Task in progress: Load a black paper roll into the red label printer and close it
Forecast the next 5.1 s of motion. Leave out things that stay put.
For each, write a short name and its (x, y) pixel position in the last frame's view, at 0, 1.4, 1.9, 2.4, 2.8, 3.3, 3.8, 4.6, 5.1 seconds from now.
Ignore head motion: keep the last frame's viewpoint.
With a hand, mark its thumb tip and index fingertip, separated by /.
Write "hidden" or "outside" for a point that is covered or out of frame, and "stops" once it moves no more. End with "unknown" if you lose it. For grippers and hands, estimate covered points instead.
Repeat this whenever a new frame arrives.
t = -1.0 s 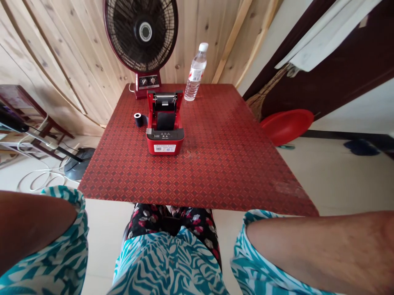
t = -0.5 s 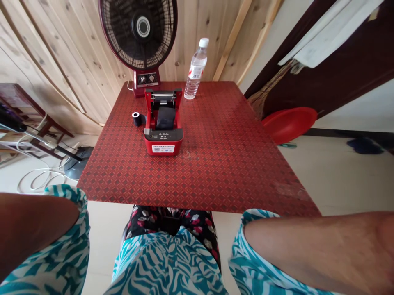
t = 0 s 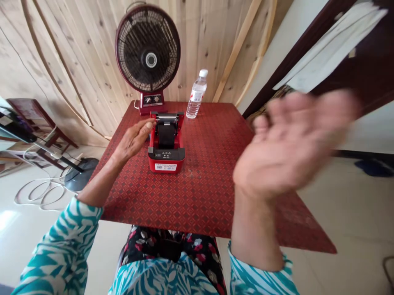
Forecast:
black paper roll: (166, 138) (166, 138) (166, 138) (166, 138) (166, 138) (166, 138) (166, 138) (167, 141) (128, 119)
left hand: (153, 122)/(156, 121) (148, 145)/(154, 144) (151, 148)/(151, 142) (151, 147)/(152, 141) (151, 149)/(152, 140) (151, 149)/(151, 138) (161, 134)/(162, 132) (163, 142)/(166, 138) (132, 123)/(128, 119)
right hand: (292, 130)/(284, 103) (186, 145)/(179, 145) (185, 144)/(179, 139) (187, 144)/(181, 139) (188, 143)/(182, 139) (187, 142)/(181, 138) (185, 142)/(180, 138) stops

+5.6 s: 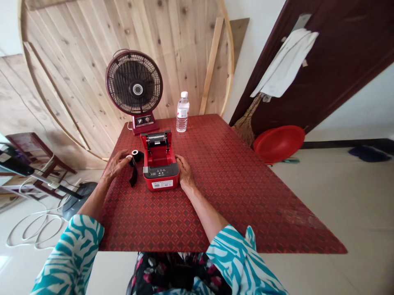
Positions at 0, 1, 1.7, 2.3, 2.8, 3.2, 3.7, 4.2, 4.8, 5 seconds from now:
black paper roll: (135, 155) (160, 155) (160, 161) stops
left hand: (131, 158)/(130, 152) (161, 158)/(163, 151) (143, 157)/(143, 157) (147, 163)/(150, 161) (156, 172)/(163, 169) (157, 174)/(159, 169) (157, 177)/(152, 163) (128, 161)/(130, 158) (146, 170)/(142, 166) (146, 170)/(141, 167)
right hand: (177, 159)/(172, 156) (176, 159)/(170, 156) (176, 158)/(171, 156) (180, 160)/(175, 158) (182, 144)/(179, 140) (180, 144)/(171, 146) (183, 158)/(172, 158) (185, 157)/(178, 153) (181, 158)/(174, 156) (182, 158)/(174, 156)

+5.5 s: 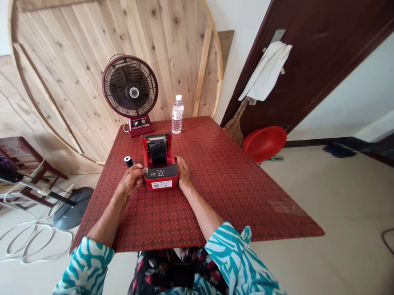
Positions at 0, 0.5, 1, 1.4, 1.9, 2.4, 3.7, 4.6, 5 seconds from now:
black paper roll: (129, 161) (129, 161) (129, 161) (129, 161) (129, 161) (129, 161) (128, 163) (157, 161) (162, 163)
black paper roll: (159, 157) (159, 157) (159, 162) (158, 162) (160, 158) (131, 133) (135, 154) stops
left hand: (145, 171)/(140, 168) (144, 168)/(139, 167) (159, 157)/(159, 157) (157, 161)/(162, 160) (156, 161)/(162, 155) (135, 139)/(130, 128) (133, 164)/(129, 161) (158, 164)/(162, 164) (153, 162)/(157, 166)

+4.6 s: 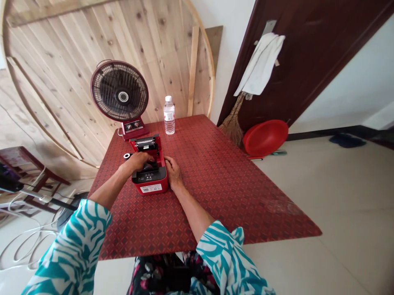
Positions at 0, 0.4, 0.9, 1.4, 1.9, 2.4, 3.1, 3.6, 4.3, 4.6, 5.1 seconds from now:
left hand: (150, 167)/(154, 167) (140, 166)/(146, 170) (142, 177)/(147, 173) (140, 178)/(143, 168) (127, 173)/(134, 166) (134, 174)/(133, 176) (135, 176)/(134, 175) (133, 171)/(132, 174) (143, 163)/(152, 163) (142, 164)/(154, 164) (142, 161)/(149, 156)
right hand: (166, 161)/(162, 158) (166, 161)/(162, 158) (163, 136)/(156, 135) (169, 160)/(161, 164) (170, 162)/(163, 159) (170, 160)/(166, 158) (169, 160)/(164, 159) stops

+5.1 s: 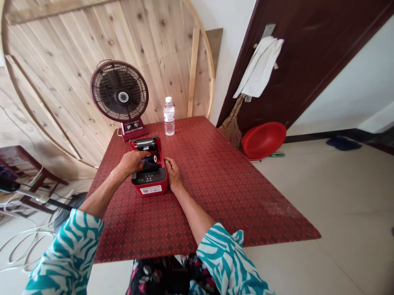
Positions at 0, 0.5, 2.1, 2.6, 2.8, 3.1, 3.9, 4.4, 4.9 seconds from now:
black paper roll: (150, 160) (121, 166) hidden hidden hidden hidden hidden (122, 167) (122, 167)
black paper roll: (126, 160) (126, 160) (144, 158) (151, 164) (150, 166) (150, 165) (148, 166) stops
left hand: (142, 162)/(149, 157) (125, 169)/(118, 165) (148, 163)/(149, 153) (145, 165)/(153, 164) (145, 168)/(153, 167) (147, 164)/(153, 160) (148, 167)/(154, 167) (148, 172)/(149, 174) (152, 170)/(153, 172)

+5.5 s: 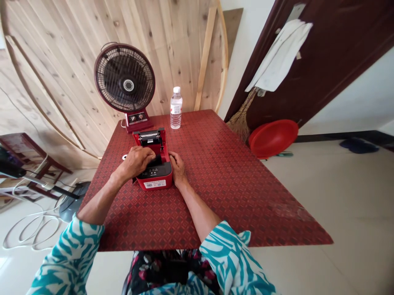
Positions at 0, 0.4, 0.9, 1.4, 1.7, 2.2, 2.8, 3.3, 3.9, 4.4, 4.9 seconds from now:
left hand: (154, 156)/(154, 161) (156, 171)/(156, 173) (154, 180)/(155, 175) (136, 165)/(143, 163) (126, 161)/(134, 159) (139, 169)/(138, 157) (139, 168)/(141, 156) (140, 170)/(141, 156) (138, 167)/(140, 155) (134, 158)/(134, 155) (150, 159)/(157, 160)
right hand: (170, 156)/(166, 154) (174, 144)/(171, 141) (175, 143)/(164, 146) (174, 151)/(165, 154) (174, 153)/(166, 153) (172, 151)/(165, 148) (171, 150)/(165, 147) unknown

